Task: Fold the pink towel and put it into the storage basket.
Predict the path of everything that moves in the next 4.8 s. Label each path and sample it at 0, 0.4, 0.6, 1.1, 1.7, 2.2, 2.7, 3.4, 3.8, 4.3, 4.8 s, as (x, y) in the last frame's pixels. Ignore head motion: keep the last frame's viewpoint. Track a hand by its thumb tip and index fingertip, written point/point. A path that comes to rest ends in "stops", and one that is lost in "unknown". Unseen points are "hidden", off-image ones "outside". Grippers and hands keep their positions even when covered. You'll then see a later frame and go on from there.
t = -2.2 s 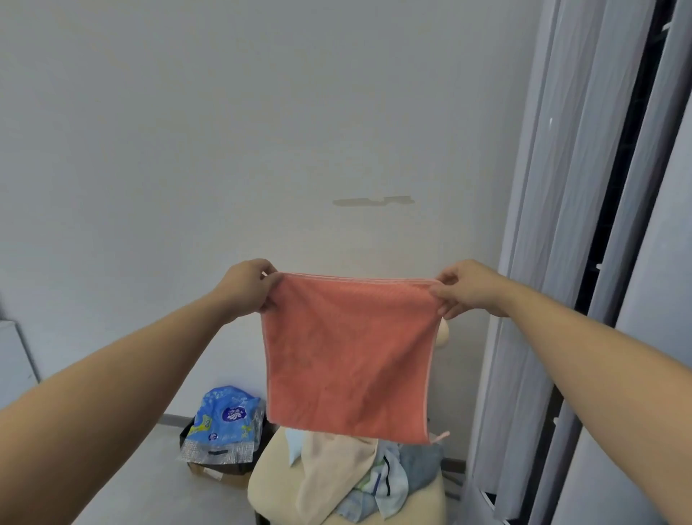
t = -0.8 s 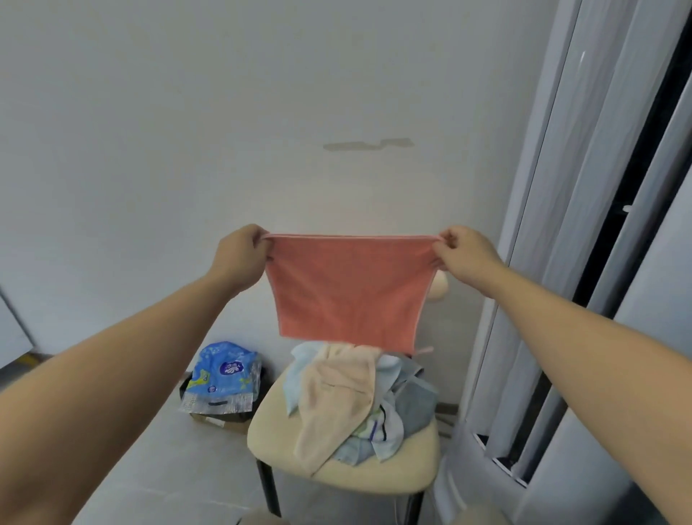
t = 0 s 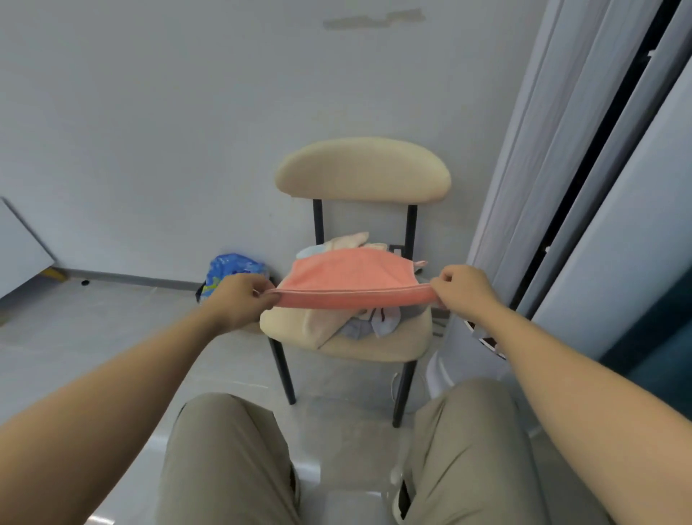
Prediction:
pink towel: (351, 281) (354, 287) (353, 283) (350, 286) (349, 267) (350, 252) (352, 255) (353, 269) (354, 271) (356, 268) (361, 259)
left hand: (277, 297)/(273, 304) (291, 264)/(289, 272) (298, 249)/(298, 255) (302, 247)/(304, 250) (294, 234)/(296, 225) (281, 226)/(293, 220) (286, 229)/(285, 232) (302, 274)/(298, 262) (299, 277)/(304, 263) (304, 261)/(310, 249) (303, 258)/(311, 238)
right hand: (437, 282)/(440, 297) (433, 268)/(439, 283) (427, 258)/(426, 271) (403, 264)/(400, 263) (419, 244)/(415, 238) (424, 235)/(414, 232) (431, 230)/(425, 237) (411, 267)/(413, 263) (411, 270)/(409, 273) (415, 270)/(421, 261) (419, 256)/(413, 246)

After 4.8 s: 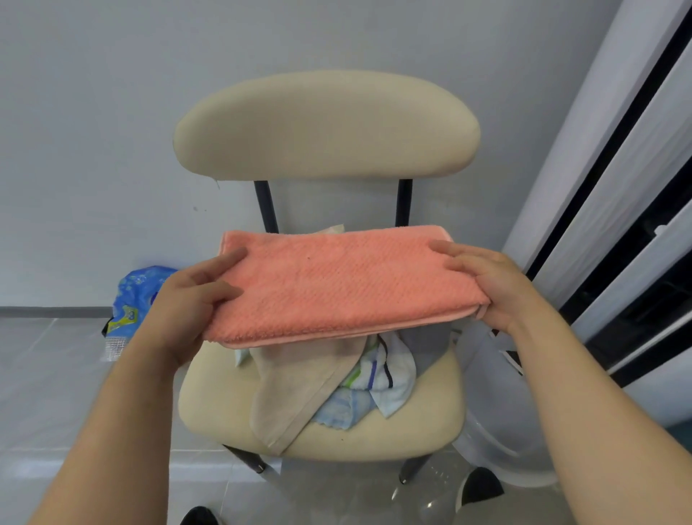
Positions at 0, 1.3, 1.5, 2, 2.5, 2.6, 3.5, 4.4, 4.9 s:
pink towel: (344, 285) (348, 313) (341, 313) (344, 346) (333, 344) (330, 334) (325, 302) (344, 365) (335, 287)
left hand: (238, 295)/(249, 256) (334, 241)/(311, 184) (343, 228)/(291, 186) (320, 313)/(335, 240) (338, 245)/(320, 274) (327, 237)/(315, 262) (275, 213)/(274, 243) (328, 327)/(336, 330) (302, 279)/(306, 275)
right hand: (442, 268)/(429, 252) (344, 264)/(340, 205) (346, 259)/(337, 217) (358, 289)/(353, 258) (333, 285)/(362, 265) (342, 284)/(369, 270) (383, 245)/(371, 255) (364, 321)/(357, 318) (396, 237)/(348, 277)

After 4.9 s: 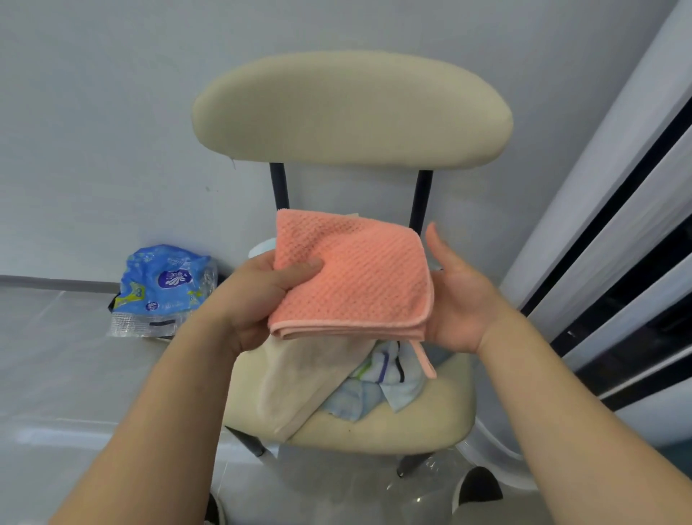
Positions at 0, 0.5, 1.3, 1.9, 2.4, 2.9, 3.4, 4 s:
pink towel: (353, 276) (357, 289) (366, 272) (364, 267) (357, 277) (359, 276) (363, 291) (368, 286)
left hand: (320, 265)/(323, 262) (318, 275)/(326, 278) (308, 285)/(320, 246) (319, 276)/(326, 265) (325, 288)/(335, 274) (312, 286)/(328, 270) (293, 280)/(311, 274) (341, 294)/(339, 274)
right hand: (420, 228)/(366, 267) (392, 277)/(382, 280) (421, 274)/(397, 248) (415, 264)/(415, 248) (390, 272)/(374, 269) (402, 290)/(382, 263) (429, 286)/(425, 276) (405, 293)/(408, 230)

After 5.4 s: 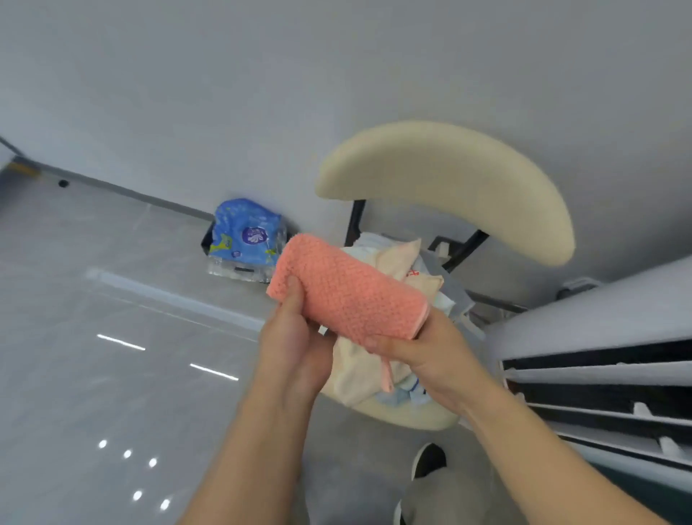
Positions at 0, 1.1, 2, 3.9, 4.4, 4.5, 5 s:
pink towel: (348, 292) outside outside outside outside outside outside
right hand: (367, 351)/(375, 302) outside outside outside unknown

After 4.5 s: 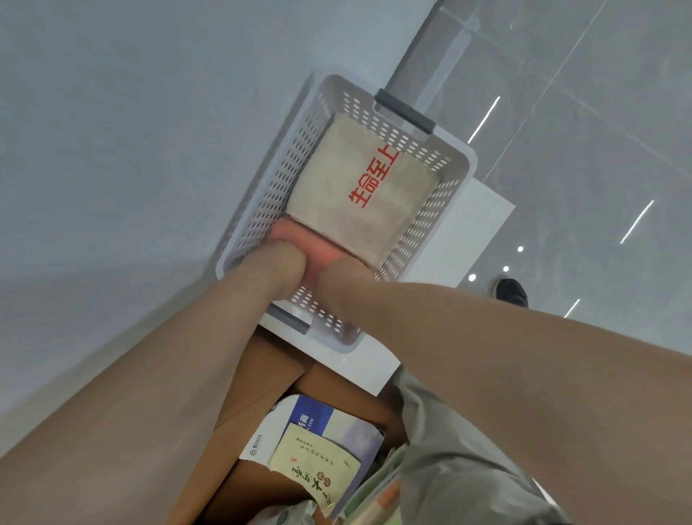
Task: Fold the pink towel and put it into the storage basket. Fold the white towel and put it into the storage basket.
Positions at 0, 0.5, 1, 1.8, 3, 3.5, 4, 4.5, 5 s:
pink towel: (311, 259) (312, 265) (348, 266) (348, 266) hidden hidden hidden hidden hidden

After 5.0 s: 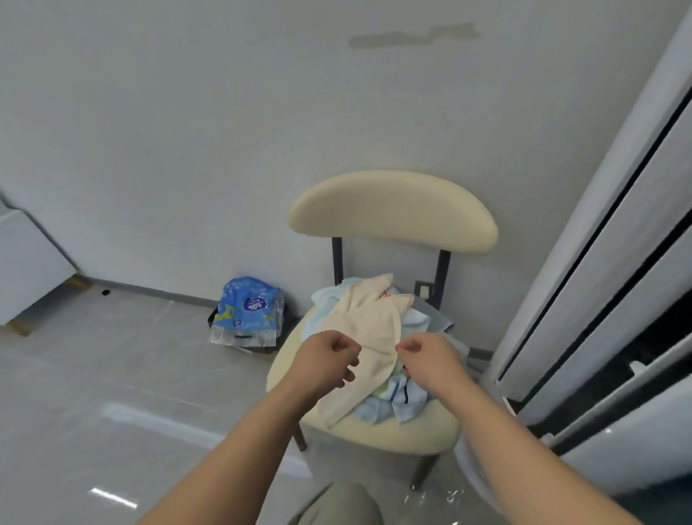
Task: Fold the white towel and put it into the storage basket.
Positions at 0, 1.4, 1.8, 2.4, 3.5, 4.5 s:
cream-white towel with red lettering: (368, 330) (361, 334) (366, 334) (378, 306) (421, 258) (409, 269)
left hand: (352, 348)/(354, 354) (339, 397)/(350, 385) (338, 348)/(341, 347) (384, 269)/(414, 242) (397, 240)/(374, 237) (341, 192)/(347, 196)
right hand: (402, 350)/(395, 353) (415, 395)/(407, 385) (418, 393)/(411, 384) (400, 276)/(403, 264) (504, 106)/(475, 96) (503, 104)/(506, 142)

